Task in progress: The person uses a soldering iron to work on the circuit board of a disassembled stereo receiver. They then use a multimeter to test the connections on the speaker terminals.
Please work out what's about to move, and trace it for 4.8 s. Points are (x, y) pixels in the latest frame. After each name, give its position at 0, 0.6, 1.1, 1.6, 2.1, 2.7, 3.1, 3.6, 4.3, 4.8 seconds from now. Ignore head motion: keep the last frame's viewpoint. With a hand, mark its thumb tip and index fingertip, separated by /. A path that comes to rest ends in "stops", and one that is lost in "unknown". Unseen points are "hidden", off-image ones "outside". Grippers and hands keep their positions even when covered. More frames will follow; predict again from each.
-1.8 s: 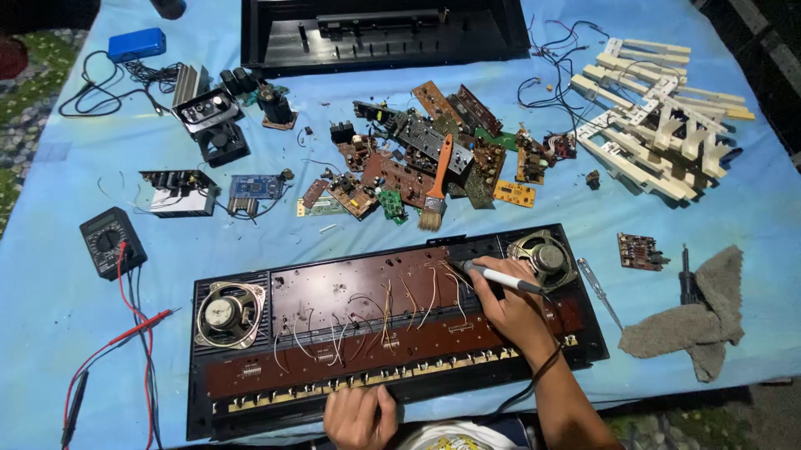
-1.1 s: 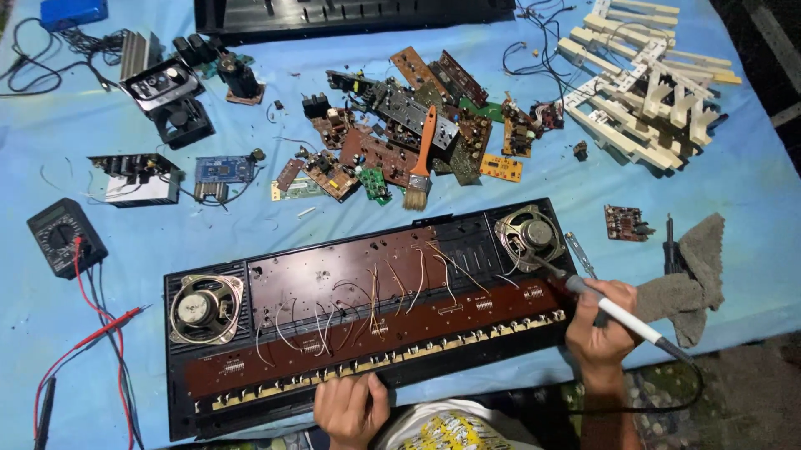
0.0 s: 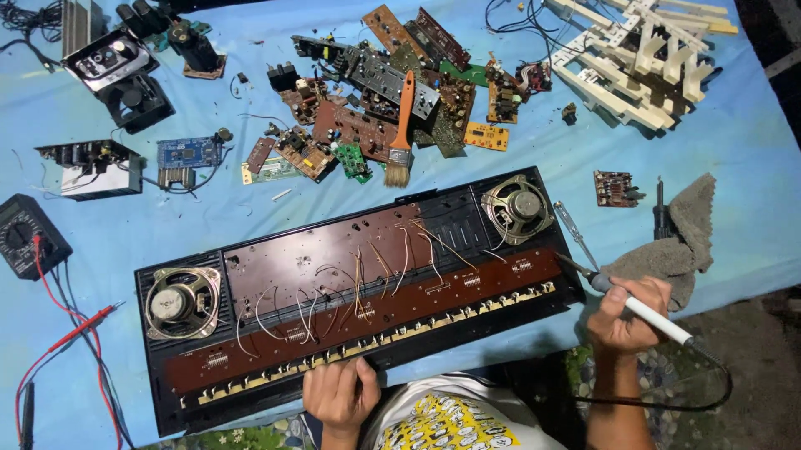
white-handled soldering iron: (637, 307) (643, 313) (641, 312) (640, 309) (638, 308) (636, 307) (636, 306) (634, 303) (615, 285) (614, 280)
left hand: (356, 356)/(360, 363) (355, 357)/(360, 362) (356, 358)/(361, 364) (356, 358)/(361, 364) (357, 357)/(361, 366) (356, 357)/(360, 364) (357, 357)/(361, 365) (358, 355)/(362, 364) (357, 353)/(359, 359) (358, 338)/(360, 343)
right hand: (619, 288)/(618, 283) (628, 296)/(624, 296) (628, 294)/(625, 293) (624, 291)/(620, 288) (622, 290)/(620, 289) (620, 288)/(617, 287) (620, 288)/(618, 286) (620, 284)/(617, 285) (600, 270)/(602, 271) (599, 266)/(600, 267)

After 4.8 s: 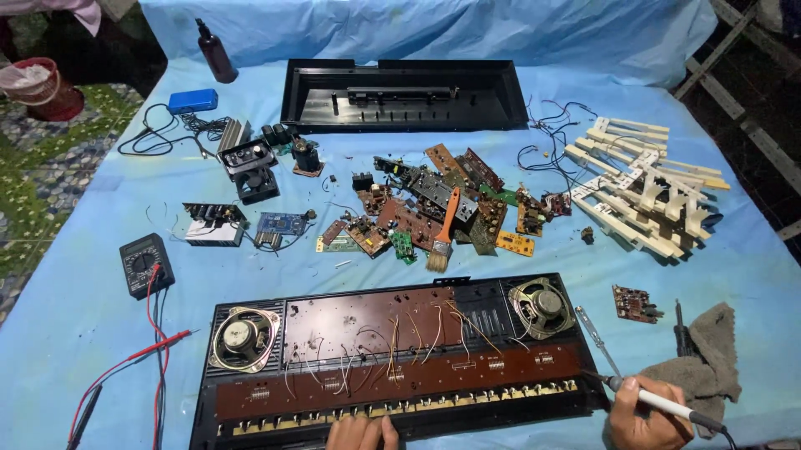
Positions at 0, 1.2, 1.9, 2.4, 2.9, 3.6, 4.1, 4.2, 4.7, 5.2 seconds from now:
right hand: (630, 380)/(632, 381) (630, 379)/(632, 384) (636, 376)/(640, 383) (644, 374)/(646, 364) (639, 379)/(646, 364) (631, 372)/(637, 366) stops

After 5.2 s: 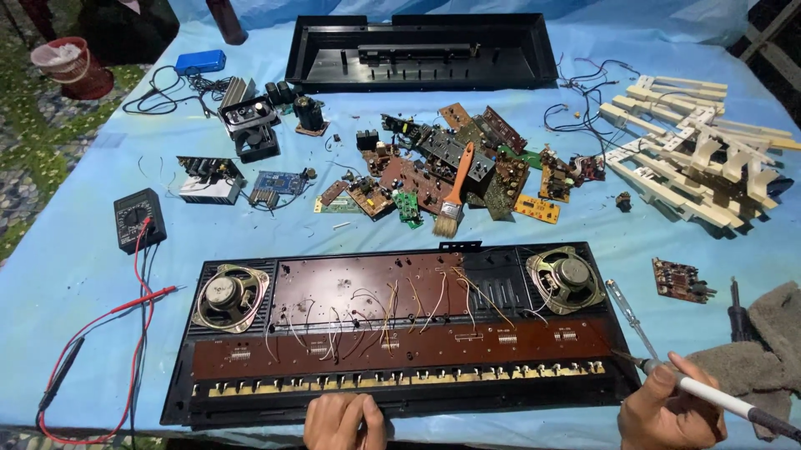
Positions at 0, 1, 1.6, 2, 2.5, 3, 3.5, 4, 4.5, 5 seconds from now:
white-handled soldering iron: (691, 385) (692, 387) (694, 386) (702, 394) (716, 403) (721, 405) (720, 407) (720, 408) (720, 408) (731, 426)
left hand: (368, 397)/(372, 401) (372, 403)/(374, 404) (373, 404)/(375, 405) (379, 410)/(375, 408) (378, 414)/(374, 416) stops
right hand: (673, 364)/(668, 358) (676, 367)/(668, 363) (677, 364)/(671, 362) (683, 372)/(676, 362) (692, 378)/(690, 368) (696, 380)/(693, 369) (696, 382)/(695, 371) (694, 383)/(694, 373) (699, 386)/(694, 375) (713, 398)/(710, 390)

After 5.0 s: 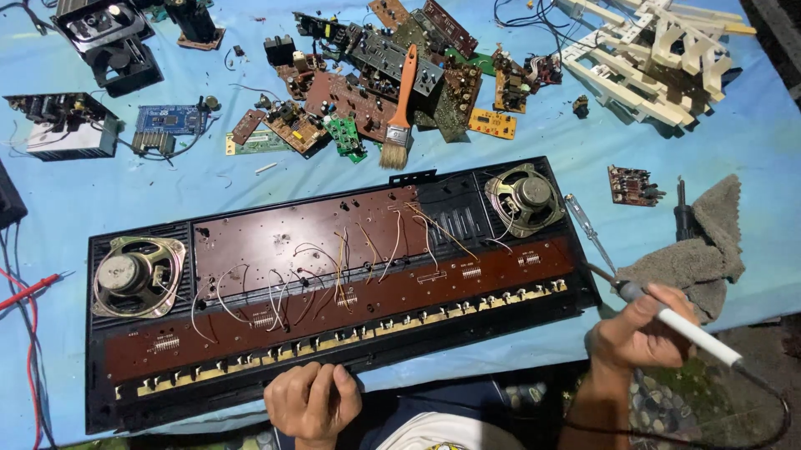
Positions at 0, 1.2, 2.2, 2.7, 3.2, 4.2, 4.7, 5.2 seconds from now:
white-handled soldering iron: (670, 318) (573, 266) (566, 269) (570, 270) (564, 261) (562, 254) stops
right hand: (656, 295)/(652, 286) (541, 246)/(553, 235) (535, 251)/(548, 240) (540, 253)/(550, 241) (538, 250)/(547, 237) (534, 244)/(547, 230) stops

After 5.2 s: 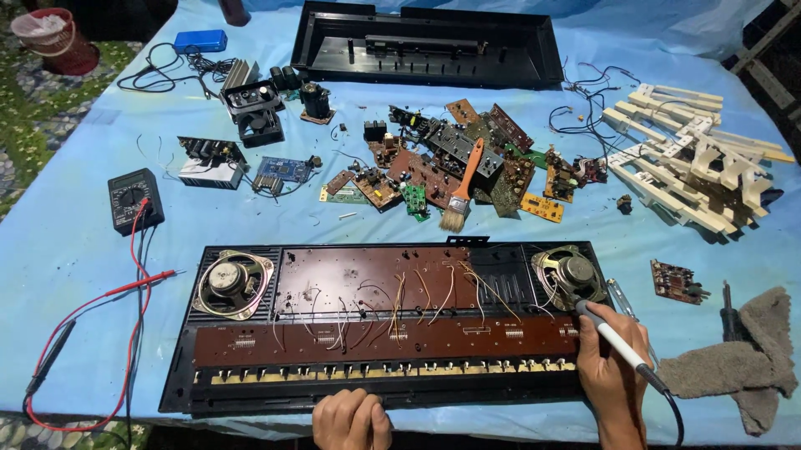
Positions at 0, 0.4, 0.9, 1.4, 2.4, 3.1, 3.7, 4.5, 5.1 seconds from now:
white-handled soldering iron: (607, 331) (610, 334) (613, 336) (612, 335) (615, 335) (620, 339) (627, 351) (632, 353) (632, 355)
left hand: (379, 403)/(379, 400) (381, 403)/(381, 402) (382, 405)/(381, 401) (381, 405)/(380, 401) (383, 405)/(381, 401) (383, 408)/(381, 401) (381, 419)/(382, 417) stops
right hand: (581, 319)/(593, 307) (584, 321)/(595, 308) (586, 323)/(597, 310) (586, 322)/(596, 309) (589, 322)/(599, 309) (595, 326)/(603, 311) (596, 333)/(606, 319) stops

